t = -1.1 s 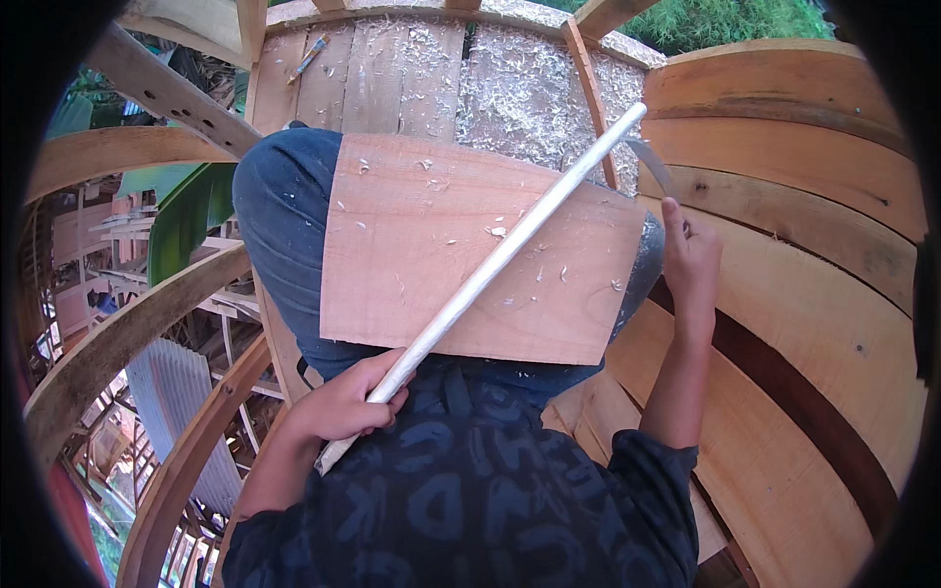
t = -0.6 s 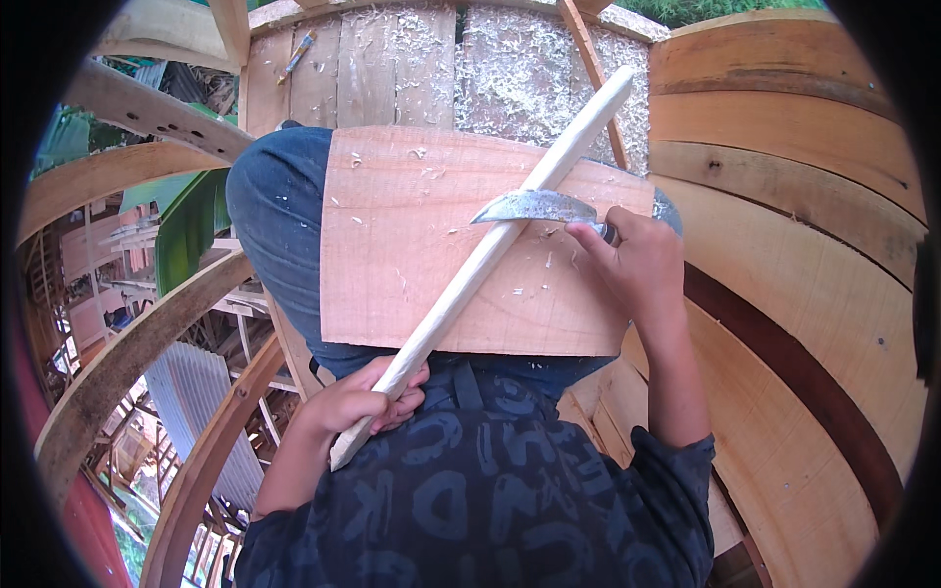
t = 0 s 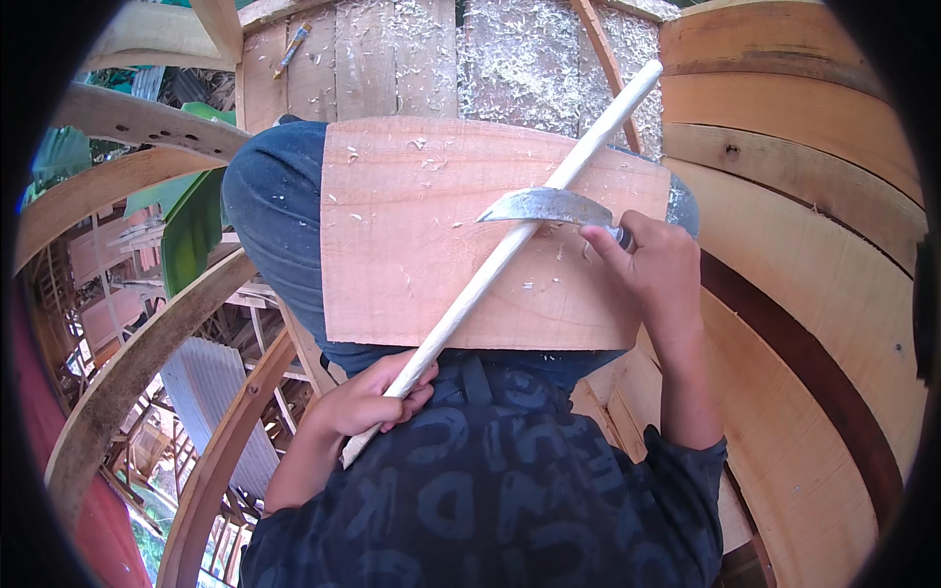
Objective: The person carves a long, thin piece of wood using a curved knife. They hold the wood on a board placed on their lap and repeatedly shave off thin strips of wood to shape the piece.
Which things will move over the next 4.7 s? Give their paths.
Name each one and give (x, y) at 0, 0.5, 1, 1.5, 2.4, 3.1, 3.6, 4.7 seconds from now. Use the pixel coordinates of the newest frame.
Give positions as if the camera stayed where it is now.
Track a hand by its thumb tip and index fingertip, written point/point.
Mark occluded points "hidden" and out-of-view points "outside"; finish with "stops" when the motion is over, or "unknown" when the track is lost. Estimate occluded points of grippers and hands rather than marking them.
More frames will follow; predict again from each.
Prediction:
long pale wooden stick: (503, 254) (504, 257) (262, 178) (235, 193) (496, 217) (511, 232) (328, 213) (302, 184)
curved knife: (562, 207) (611, 168) (711, 165) (709, 189) (556, 243) (605, 152) (685, 174) (684, 192)
left hand: (406, 415)/(416, 387) (399, 423)/(415, 392) (321, 367)/(316, 285) (322, 362)/(306, 302) (416, 392)/(433, 358) (430, 385)/(446, 352) (337, 388)/(331, 314) (328, 382)/(328, 311)
right hand: (573, 237)/(626, 255) (623, 197)/(659, 230) (676, 177)/(673, 210) (661, 208)/(662, 232) (568, 265)/(605, 278) (619, 177)/(651, 216) (651, 188)/(665, 223) (661, 201)/(672, 234)

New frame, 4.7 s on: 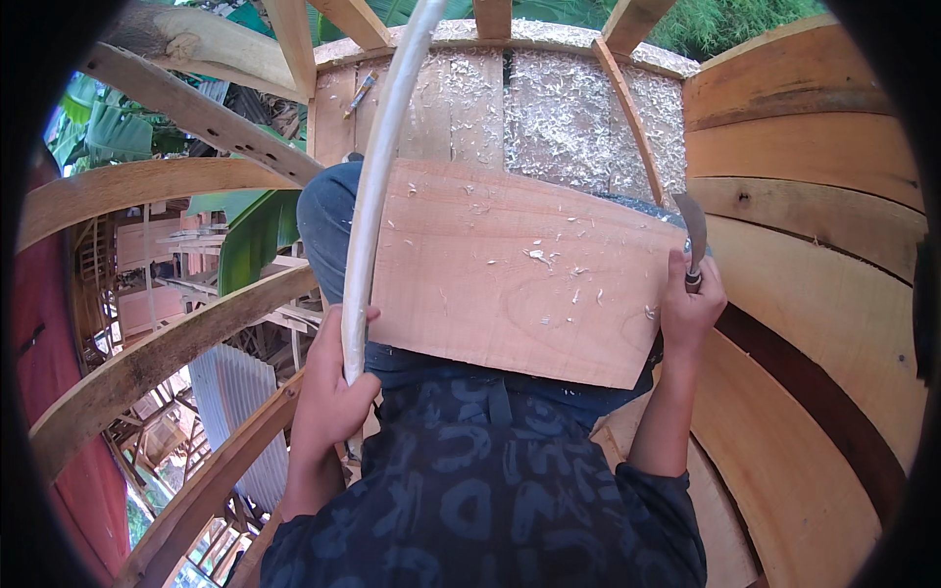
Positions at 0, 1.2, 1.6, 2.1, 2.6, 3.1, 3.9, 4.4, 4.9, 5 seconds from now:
long pale wooden stick: (368, 213) (522, 289) (523, 291) (526, 287) (529, 288) (525, 295) (534, 303) (532, 307) (538, 305) (539, 306)
curved knife: (695, 238) (548, 289) (691, 193) (589, 232) (566, 277) (720, 195) (589, 281) (689, 242) (659, 225) (693, 210)
left hand: (367, 383)/(376, 323) (431, 421)/(445, 401) (423, 426)/(441, 404) (417, 422)/(444, 402) (416, 419)/(443, 400) (411, 423)/(438, 404) (437, 426)/(453, 400) stops
right hand: (674, 247)/(685, 278) (559, 300)/(615, 307) (671, 216)/(694, 260) (606, 240)/(652, 265) (573, 293)/(627, 303) (704, 214)/(723, 262) (589, 299)/(652, 305) (669, 267)/(701, 300) (654, 247)/(693, 282) (678, 235)/(708, 279)

